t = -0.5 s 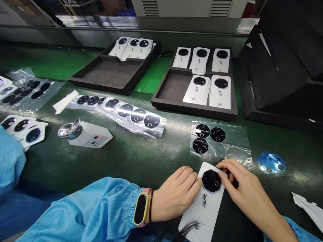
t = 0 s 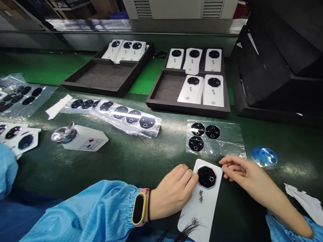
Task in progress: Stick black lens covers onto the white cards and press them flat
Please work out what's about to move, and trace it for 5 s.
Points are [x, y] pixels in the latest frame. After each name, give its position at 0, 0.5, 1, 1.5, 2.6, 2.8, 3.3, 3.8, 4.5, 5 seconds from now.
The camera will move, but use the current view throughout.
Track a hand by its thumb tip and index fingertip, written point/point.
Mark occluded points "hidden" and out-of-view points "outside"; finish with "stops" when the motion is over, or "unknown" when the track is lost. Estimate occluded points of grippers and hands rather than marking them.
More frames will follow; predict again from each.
white card with black camera ring: [200, 200] [196, 205] [196, 202] [194, 202] [196, 200] [195, 200] [194, 198] [190, 204] stops
black round lens cover: [206, 177] [205, 184] [202, 186] [201, 185] [202, 179] [202, 181] [204, 186] [202, 181] stops
left hand: [190, 180]/[197, 175] [203, 215]/[202, 163] [196, 196]/[204, 171] [198, 196]/[204, 167] [195, 197]/[202, 157] [196, 198]/[202, 159] [197, 195]/[201, 155] [199, 196]/[207, 162] [199, 194]/[206, 163] [197, 193]/[206, 163]
right hand: [220, 166]/[217, 167] [216, 167]/[218, 177] [217, 182]/[209, 181] [213, 181]/[210, 182] [214, 181]/[208, 187] [212, 180]/[208, 187] [211, 177]/[210, 186] [207, 174]/[206, 173] [205, 173]/[202, 174] [207, 173]/[202, 178]

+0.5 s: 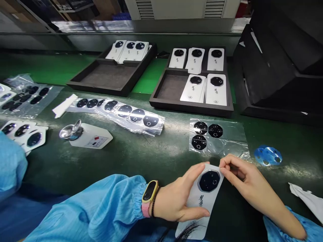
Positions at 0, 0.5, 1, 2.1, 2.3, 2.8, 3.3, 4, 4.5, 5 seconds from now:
white card with black camera ring: [200, 202] [201, 199] [199, 199] [200, 197] [199, 197] [198, 195] [194, 200] stops
left hand: [207, 211]/[206, 161] [200, 193]/[208, 168] [202, 193]/[208, 164] [199, 194]/[206, 155] [199, 195]/[206, 157] [201, 193]/[204, 153] [203, 194]/[210, 160] stops
right hand: [220, 165]/[222, 175] [221, 180]/[214, 179] [217, 178]/[214, 179] [218, 178]/[212, 184] [217, 177]/[212, 184] [215, 175]/[214, 183] [211, 171]/[210, 171] [209, 171]/[205, 171] [211, 171]/[206, 176] [211, 170]/[205, 175]

